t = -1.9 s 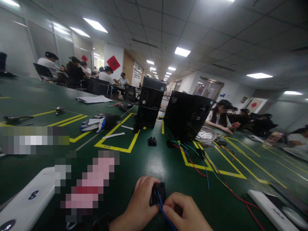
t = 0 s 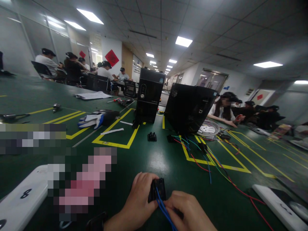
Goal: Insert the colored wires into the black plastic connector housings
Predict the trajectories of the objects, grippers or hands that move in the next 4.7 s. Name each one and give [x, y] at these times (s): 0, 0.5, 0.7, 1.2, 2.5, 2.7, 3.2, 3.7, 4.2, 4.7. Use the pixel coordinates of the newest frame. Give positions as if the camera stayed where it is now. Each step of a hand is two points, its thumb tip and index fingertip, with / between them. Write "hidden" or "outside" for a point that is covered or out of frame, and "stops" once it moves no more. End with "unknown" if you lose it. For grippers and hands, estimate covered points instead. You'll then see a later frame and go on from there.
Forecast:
blue wire: [167, 214] [167, 213] [167, 214] [167, 213] [167, 215] [165, 205] [166, 213] [166, 209] [166, 210] [167, 212]
blue wire: [167, 219] [168, 219] [168, 220] [169, 222] stops
right hand: [168, 209]/[165, 218] [168, 202]/[165, 210] [167, 208]/[163, 216] [169, 201]/[164, 208] [169, 209]/[165, 215] [171, 204]/[168, 211] [168, 210]/[163, 214] [170, 204]/[164, 208] [171, 205]/[165, 208] [169, 208]/[165, 212]

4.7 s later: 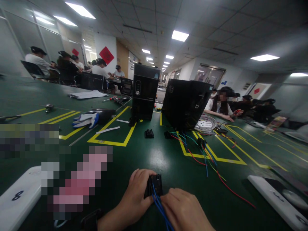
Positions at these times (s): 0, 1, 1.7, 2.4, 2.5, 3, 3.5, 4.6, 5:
blue wire: [163, 205] [174, 132] [166, 132] [166, 131] [165, 131] [166, 131] [166, 131] [169, 132] [169, 132]
blue wire: [161, 208] [158, 202] [156, 192] [156, 191] [157, 191] [156, 190] [156, 190] [157, 198] [160, 192]
blue wire: [165, 217] [159, 207] hidden hidden hidden hidden hidden [161, 206] [161, 205]
right hand: [165, 202]/[161, 206] [161, 131]/[162, 131] [153, 131]/[154, 129] [151, 131]/[153, 129] [151, 131]/[153, 129] [152, 130]/[153, 128] [152, 131]/[153, 128] [157, 197]/[161, 200] [158, 195]/[156, 188]

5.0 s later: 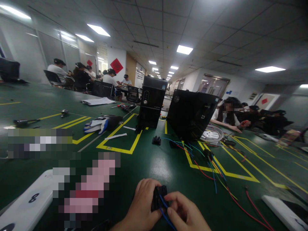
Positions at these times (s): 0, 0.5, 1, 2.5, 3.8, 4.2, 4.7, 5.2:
right hand: [165, 210]/[163, 202] [165, 211]/[162, 215] [165, 208]/[162, 214] [169, 214]/[163, 218] [173, 208]/[166, 207] [175, 206]/[169, 207] [174, 207]/[169, 209] [171, 212]/[167, 214]

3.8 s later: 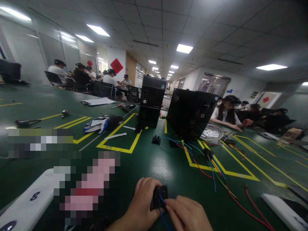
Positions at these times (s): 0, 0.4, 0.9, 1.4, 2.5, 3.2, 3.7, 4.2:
blue wire: [167, 206] [168, 204] [169, 205] [167, 208] [215, 175] [181, 142] [172, 140] [165, 155]
left hand: [160, 206]/[162, 191] [157, 209]/[162, 191] [158, 209]/[162, 191] [158, 208]/[163, 191] [157, 209]/[163, 191] [156, 210]/[162, 189] [155, 211]/[161, 189] [156, 217]/[161, 188]
right hand: [172, 206]/[164, 205] [174, 203]/[167, 205] [172, 205]/[168, 207] [169, 210]/[166, 212] [214, 182]/[212, 171] [168, 134]/[170, 135] [157, 136]/[159, 135] [156, 137]/[157, 136]

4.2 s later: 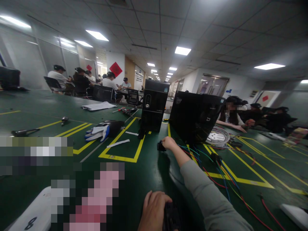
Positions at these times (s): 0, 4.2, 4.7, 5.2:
blue wire: [171, 162] [183, 169] stops
left hand: outside/[171, 203] outside/[172, 206] [167, 230]/[172, 207] outside/[173, 207]

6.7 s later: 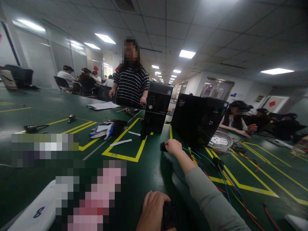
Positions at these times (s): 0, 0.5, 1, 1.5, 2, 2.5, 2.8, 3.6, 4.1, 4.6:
black connector housing: [170, 215] [169, 216] [171, 216] [173, 216] [157, 146] stops
blue wire: [180, 150] [183, 149] [186, 151] [188, 154] stops
black connector with multicolored wires: [218, 164] [218, 164] [218, 164] [218, 164] [218, 164] [224, 168] [222, 168] [168, 202] [167, 211] [166, 213]
left hand: outside/[170, 205] outside/[171, 205] [167, 229]/[171, 206] [162, 226]/[164, 185] unknown
right hand: [165, 147]/[167, 145] [163, 146]/[165, 144] [180, 153]/[177, 150] outside/[164, 197] [155, 143]/[155, 139] [210, 151]/[215, 148] [224, 167]/[226, 170] [178, 226]/[177, 208] [178, 228]/[173, 226] [175, 227]/[170, 220]

